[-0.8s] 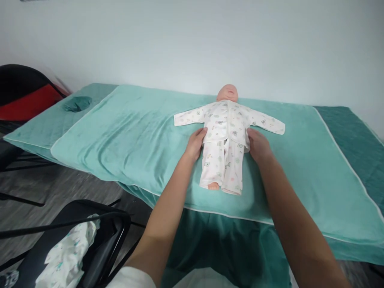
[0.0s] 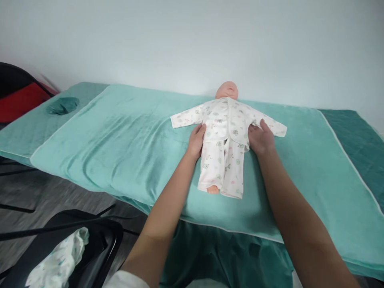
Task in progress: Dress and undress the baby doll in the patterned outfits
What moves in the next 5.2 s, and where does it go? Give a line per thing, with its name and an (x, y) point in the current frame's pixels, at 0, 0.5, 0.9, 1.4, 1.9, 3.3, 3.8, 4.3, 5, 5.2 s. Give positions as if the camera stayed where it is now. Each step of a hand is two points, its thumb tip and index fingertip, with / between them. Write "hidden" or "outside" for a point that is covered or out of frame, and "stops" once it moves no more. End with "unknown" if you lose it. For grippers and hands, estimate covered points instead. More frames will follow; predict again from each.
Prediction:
white patterned baby pants: (223, 167) (224, 162) (223, 164) (223, 157) (224, 162) (220, 174) stops
white baby garment with teal prints: (60, 261) (60, 261) (60, 261) (60, 261) (60, 261) (68, 207) (256, 138) (296, 168) stops
left hand: (207, 124)/(209, 124) (217, 190)/(215, 178) (218, 197)/(216, 195) (215, 194)/(214, 183) (209, 196)/(212, 192) (55, 227)/(20, 227) (263, 182)/(255, 156) (220, 104)/(224, 99) (224, 101)/(228, 98) (224, 101)/(229, 98)
right hand: (263, 119)/(252, 118) (262, 165)/(266, 152) (230, 206)/(232, 193) (218, 187)/(217, 185) (225, 198)/(220, 196) (198, 266)/(203, 231) (265, 180)/(284, 150) (294, 162)/(313, 141) (230, 104)/(228, 100) (229, 104)/(227, 101)

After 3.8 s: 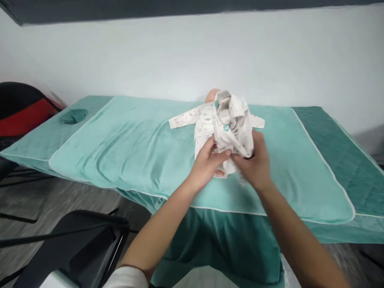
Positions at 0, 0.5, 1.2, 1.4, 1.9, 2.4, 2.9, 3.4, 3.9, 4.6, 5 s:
white patterned baby shirt: (204, 122) (204, 122) (212, 118) stops
white baby garment with teal prints: (232, 128) (270, 153) stops
left hand: (230, 149)/(227, 137) (207, 107)/(210, 103) (210, 104)/(214, 102) (210, 104)/(215, 102) (210, 105)/(216, 104) (211, 110)/(214, 108) (211, 111)/(214, 108) (210, 111)/(212, 109) (208, 112)/(215, 111) (211, 120)/(214, 118) (213, 120)/(211, 121)
right hand: (234, 151)/(242, 130) (263, 144)/(275, 128) (215, 106)/(214, 104) (214, 106)/(213, 104) (214, 107)/(213, 105) (218, 108)/(216, 109) (217, 111)/(213, 110) (213, 115)/(210, 110) (218, 111)/(216, 114) (218, 111)/(214, 118) (216, 113)/(213, 119)

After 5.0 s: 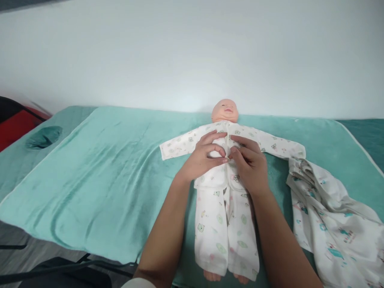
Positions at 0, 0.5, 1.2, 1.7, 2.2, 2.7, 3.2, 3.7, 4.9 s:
white patterned baby shirt: (227, 154) (226, 154) (227, 154) (226, 153) (226, 153) (227, 153) (227, 153) (226, 153) (254, 150)
left hand: (229, 160)/(225, 161) (228, 159)/(223, 161) (224, 160)/(223, 161) (223, 158)/(221, 161) (224, 155)/(225, 161) (228, 157)/(225, 159) (227, 157)/(223, 160) (227, 157)/(224, 160) (177, 131)/(178, 136)

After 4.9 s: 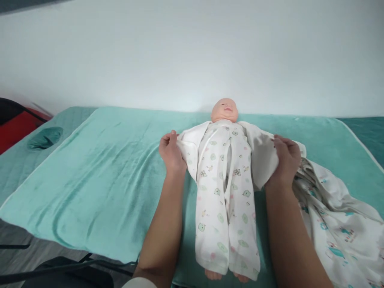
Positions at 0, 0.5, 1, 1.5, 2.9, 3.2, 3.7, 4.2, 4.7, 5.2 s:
baby doll: (225, 168) (225, 168) (225, 168) (225, 168) (219, 168) (225, 169) (229, 177) (227, 175) (236, 175) (236, 170)
white patterned baby shirt: (253, 149) (246, 137) (250, 139) (247, 143) (246, 136) (197, 161) (199, 161) (246, 138) (262, 145) (262, 157)
left hand: (176, 131)/(177, 136) (201, 137)/(199, 138) (185, 136)/(187, 137) (196, 143)/(207, 130) (189, 136)/(191, 132) (182, 138)/(186, 131) (180, 143)/(181, 133) (192, 143)/(192, 132) (209, 142)/(216, 133) (259, 140)/(259, 142)

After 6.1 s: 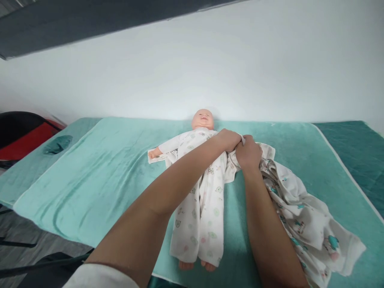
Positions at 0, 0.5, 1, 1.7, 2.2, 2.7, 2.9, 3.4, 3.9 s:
baby doll: (202, 168) (190, 167) (194, 173) (190, 174) stops
white patterned baby shirt: (234, 158) (231, 160) (234, 165) (229, 148) stops
white patterned baby pants: (200, 206) (200, 206) (200, 206) (190, 203) (190, 210) (192, 210) (193, 209) (193, 216) (193, 217)
left hand: (234, 147)/(235, 148) (216, 138)/(222, 136) (231, 147)/(234, 140) (187, 146)/(185, 140) (192, 153)/(184, 156) (182, 154)/(180, 156) (179, 157)/(178, 157) (173, 184)/(173, 188) (178, 178)/(179, 180)
right hand: (243, 143)/(241, 140) (250, 145)/(249, 139) (260, 142)/(263, 132) (198, 150)/(204, 142) (192, 162)/(200, 151) (208, 170)/(219, 177) (203, 185)/(213, 181) (207, 177)/(214, 177) (202, 191)/(218, 202)

